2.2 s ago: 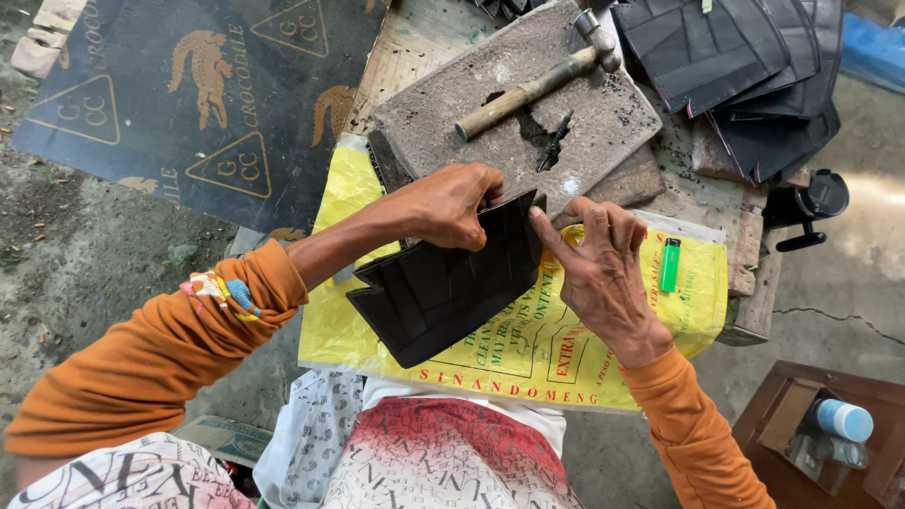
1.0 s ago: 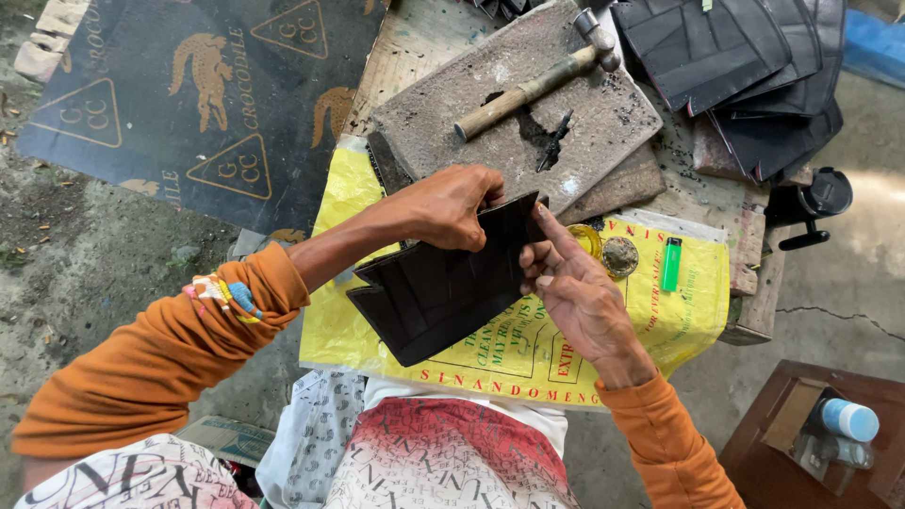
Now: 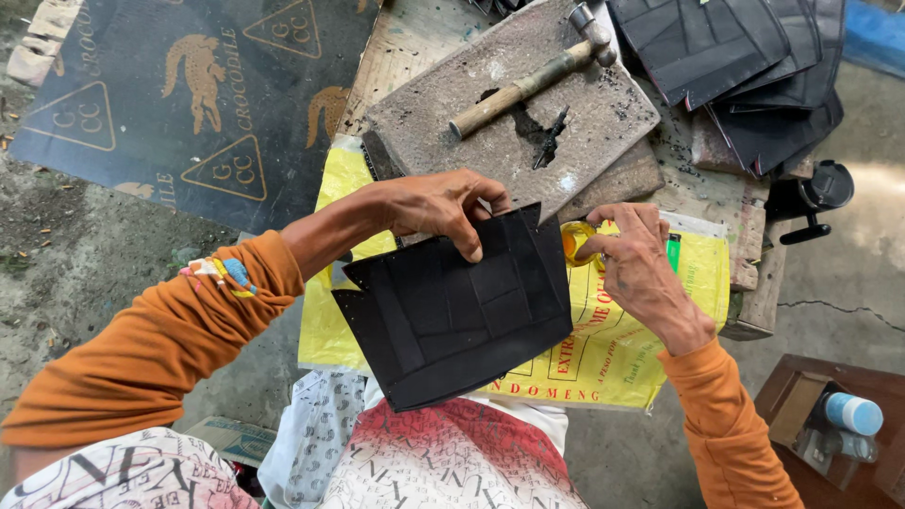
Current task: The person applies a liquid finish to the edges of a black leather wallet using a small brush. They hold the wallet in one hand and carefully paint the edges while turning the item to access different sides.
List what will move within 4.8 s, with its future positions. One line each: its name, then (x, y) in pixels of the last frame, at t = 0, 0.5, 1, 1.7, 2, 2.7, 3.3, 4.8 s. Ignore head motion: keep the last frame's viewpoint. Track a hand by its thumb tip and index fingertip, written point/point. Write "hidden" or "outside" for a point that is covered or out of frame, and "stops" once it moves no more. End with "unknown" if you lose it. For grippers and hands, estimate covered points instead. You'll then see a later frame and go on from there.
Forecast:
black leather wallet panel: (458, 307) (459, 303) (455, 337) (458, 336) (458, 336) (456, 332) (454, 334) (456, 325)
left hand: (473, 254)/(500, 234) (475, 250)/(503, 231) (475, 281)/(510, 259) (478, 282)/(513, 260) (481, 283)/(514, 260) (481, 282)/(511, 261) (478, 283)/(515, 263) (474, 275)/(509, 253)
right hand: (609, 256)/(585, 259) (625, 242)/(661, 171) (599, 272)/(564, 235) (595, 277)/(561, 242) (596, 278)/(562, 243) (594, 283)/(556, 254) (586, 296)/(548, 269) (612, 283)/(580, 236)

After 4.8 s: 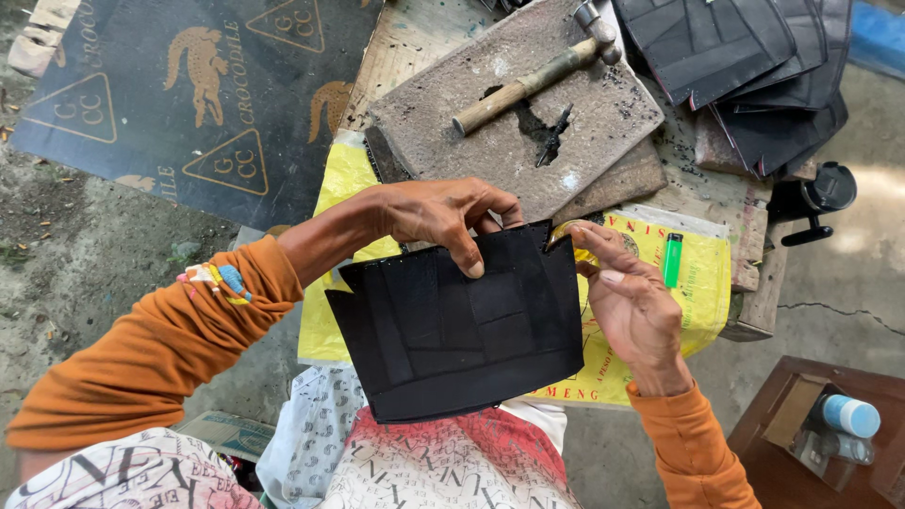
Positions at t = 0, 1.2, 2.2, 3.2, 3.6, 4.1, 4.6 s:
black leather wallet panel: (458, 322) (642, 109) (444, 174) (461, 201) (474, 205) (483, 206) (485, 204)
left hand: (477, 273)/(513, 251) (368, 199)/(361, 165) (465, 236)/(446, 204) (477, 252)/(456, 219) (491, 258)/(470, 219) (501, 257)/(478, 225) (502, 253)/(490, 232)
right hand: (616, 282)/(584, 235) (676, 211)/(830, 119) (617, 268)/(587, 259) (603, 226)/(637, 194) (568, 224)/(637, 160) (566, 225)/(621, 173) (580, 222)/(619, 170)

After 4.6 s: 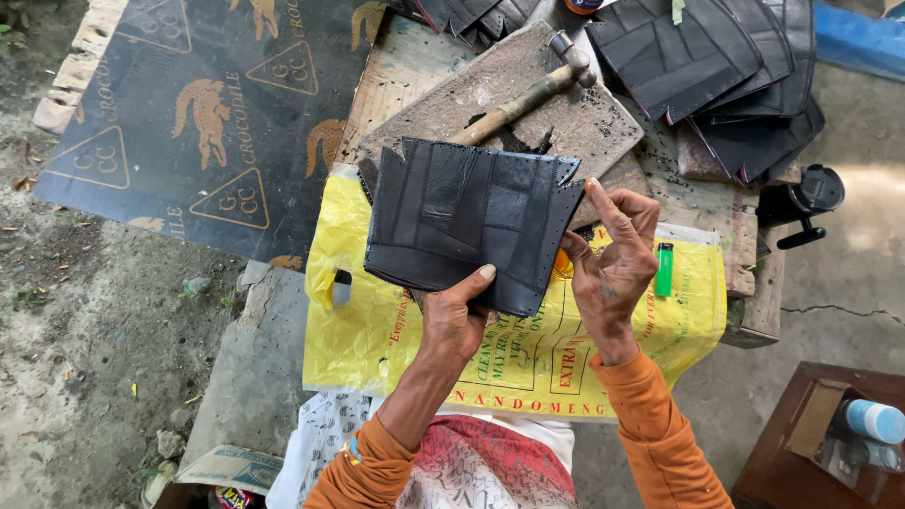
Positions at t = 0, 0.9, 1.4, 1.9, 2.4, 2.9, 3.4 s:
black leather wallet panel: (470, 223) (474, 227) (468, 222) (473, 221) (444, 213) (435, 214) (446, 212)
left hand: (488, 270)/(476, 250) (493, 271)/(479, 250) (487, 267)/(475, 249) (488, 268)/(469, 242) (466, 259)/(455, 239) (458, 260)/(436, 228) (467, 260)/(439, 229)
right hand: (558, 237)/(588, 186) (553, 234)/(569, 208) (569, 236)/(556, 221) (574, 213)/(593, 177) (605, 244)/(574, 238) (595, 279)/(561, 263) (595, 286)/(569, 277)

